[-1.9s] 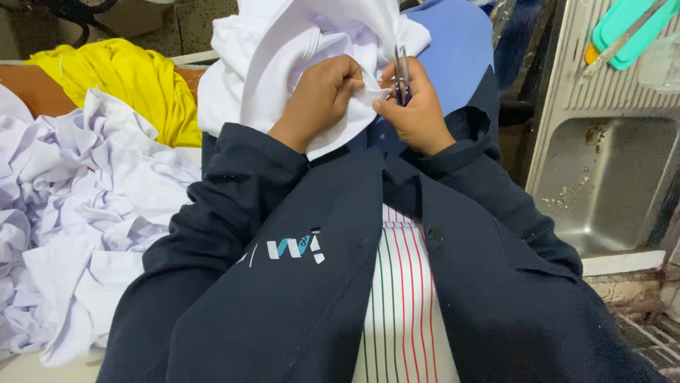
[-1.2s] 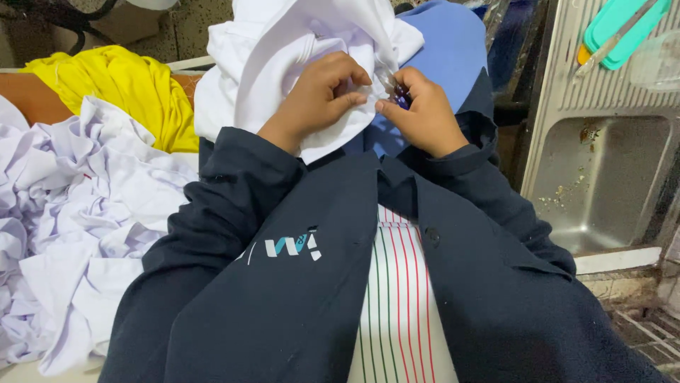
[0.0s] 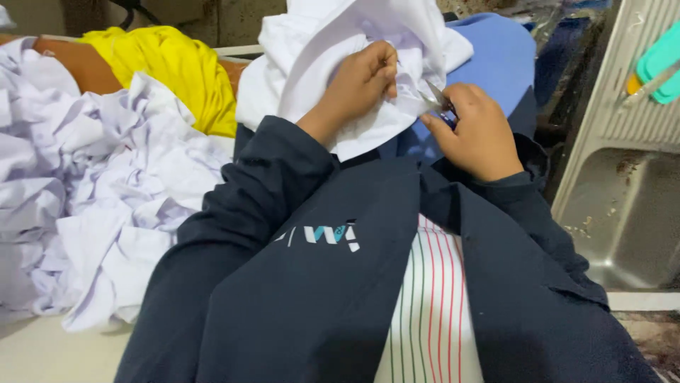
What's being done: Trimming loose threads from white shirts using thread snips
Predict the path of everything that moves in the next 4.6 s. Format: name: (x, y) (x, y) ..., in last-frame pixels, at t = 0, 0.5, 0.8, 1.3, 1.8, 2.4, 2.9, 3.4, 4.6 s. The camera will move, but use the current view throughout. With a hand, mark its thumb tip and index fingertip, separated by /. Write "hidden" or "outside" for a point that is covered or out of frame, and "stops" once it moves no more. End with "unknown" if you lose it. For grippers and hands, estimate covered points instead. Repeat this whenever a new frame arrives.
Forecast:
white collared shirt: (351, 66) (362, 67) (363, 70) (370, 63) (367, 63) (377, 65) (375, 66) (374, 65) (358, 78)
thread snips: (440, 103) (424, 109) (427, 114) (456, 85) (443, 94) (433, 108) (423, 110) (419, 107) (466, 102)
left hand: (389, 76)/(391, 76) (383, 138)/(383, 132) (385, 152)/(384, 146) (416, 119)/(412, 112) (404, 95)/(405, 100) (410, 97)/(402, 102) (407, 100)/(399, 107) (403, 102)/(400, 111) (185, 43)/(186, 28)
right hand: (426, 118)/(448, 112) (414, 116)/(416, 99) (414, 122)/(415, 110) (435, 88)/(436, 99) (423, 103)/(415, 100) (421, 125)/(443, 112) (414, 129)/(444, 118) (418, 122)/(442, 116) (442, 111)/(461, 96)

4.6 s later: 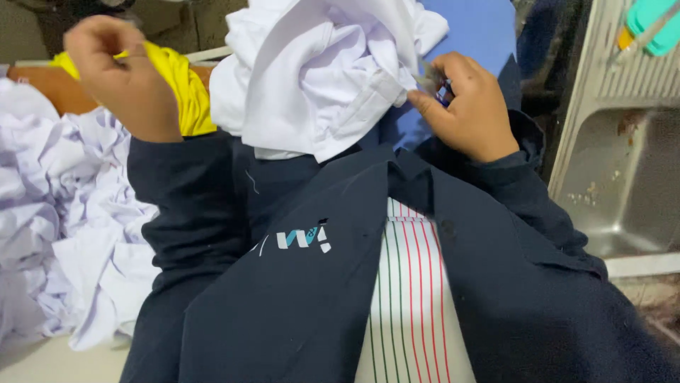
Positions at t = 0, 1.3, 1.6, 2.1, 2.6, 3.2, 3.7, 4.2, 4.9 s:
white collared shirt: (321, 69) (321, 81) (316, 81) (316, 79) (322, 81) (315, 84) (312, 82) (308, 85) (301, 93)
thread snips: (436, 83) (432, 99) (430, 99) (428, 96) (429, 94) (444, 78) (336, 141) (329, 142) (335, 141)
right hand: (412, 95)/(431, 77) (407, 107)/(414, 103) (406, 107)/(413, 104) (408, 105)/(415, 102) (409, 103)/(416, 99) (422, 90)/(441, 65) (334, 157)/(341, 139) (334, 156)/(350, 139) (344, 151)/(358, 141)

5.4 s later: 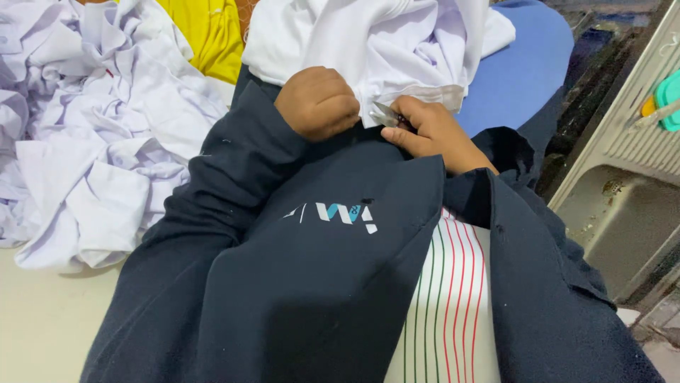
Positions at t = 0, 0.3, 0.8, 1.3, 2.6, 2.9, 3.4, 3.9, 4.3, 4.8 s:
white collared shirt: (372, 45) (376, 43) (377, 45) (388, 39) (398, 20) (394, 16) (394, 20) (393, 18) stops
thread snips: (393, 117) (386, 110) (382, 111) hidden (465, 99) (454, 94) (454, 63) (408, 50) (405, 58) (434, 56)
left hand: (363, 110)/(354, 105) (373, 111)/(361, 111) (372, 105)/(356, 113) (362, 91)/(378, 80) (397, 56)/(400, 46) (392, 52)/(392, 48) (388, 37)/(391, 36) (392, 40)/(390, 41) (385, 33)/(385, 31) (394, 48)/(402, 48)
right hand: (383, 129)/(405, 129) (382, 119)/(386, 117) (376, 117)/(385, 114) (450, 85)/(449, 86) (460, 79)/(458, 85) (452, 83)/(450, 83) (437, 69)/(446, 65) (409, 66)/(429, 55) (405, 68)/(422, 66) (427, 68)/(448, 69)

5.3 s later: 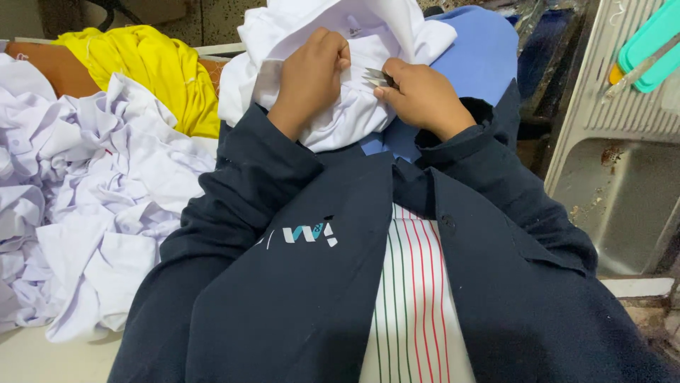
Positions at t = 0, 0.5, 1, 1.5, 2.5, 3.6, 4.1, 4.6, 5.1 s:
thread snips: (380, 79) (379, 79) (366, 81) (365, 81) (393, 80) (418, 154) (427, 110) (417, 84) (419, 64)
left hand: (339, 61)/(341, 62) (337, 70)/(341, 71) (341, 74)/(340, 71) (334, 69)/(338, 72) (257, 65)/(256, 42) (366, 101)/(359, 98) (378, 112)/(370, 88) (369, 98)/(362, 96) (368, 90)/(360, 90)
right hand: (377, 92)/(396, 87) (376, 92)/(394, 87) (366, 93)/(386, 86) (366, 93)/(384, 86) (397, 97)/(390, 65) (399, 113)/(379, 95) (405, 83)/(398, 83) (396, 93)/(385, 84) (382, 86)/(384, 82)

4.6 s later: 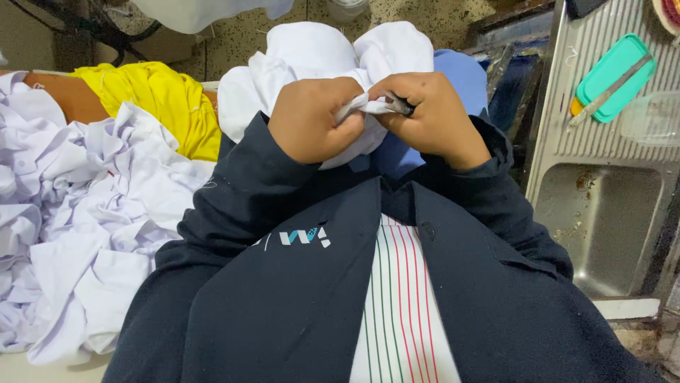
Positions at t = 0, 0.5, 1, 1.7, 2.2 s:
white collared shirt: (324, 83) (328, 84) (330, 84) (347, 86) (343, 84)
thread snips: (396, 103) (398, 88) (405, 108) (400, 117) (384, 113)
left hand: (356, 114)/(350, 113) (356, 110)/(349, 109) (363, 132)/(357, 112) (370, 124)/(365, 110) (362, 124)/(363, 117)
right hand: (379, 110)/(369, 103) (367, 106)/(369, 103) (369, 119)/(367, 117) (367, 125)/(362, 111) (375, 123)/(366, 114)

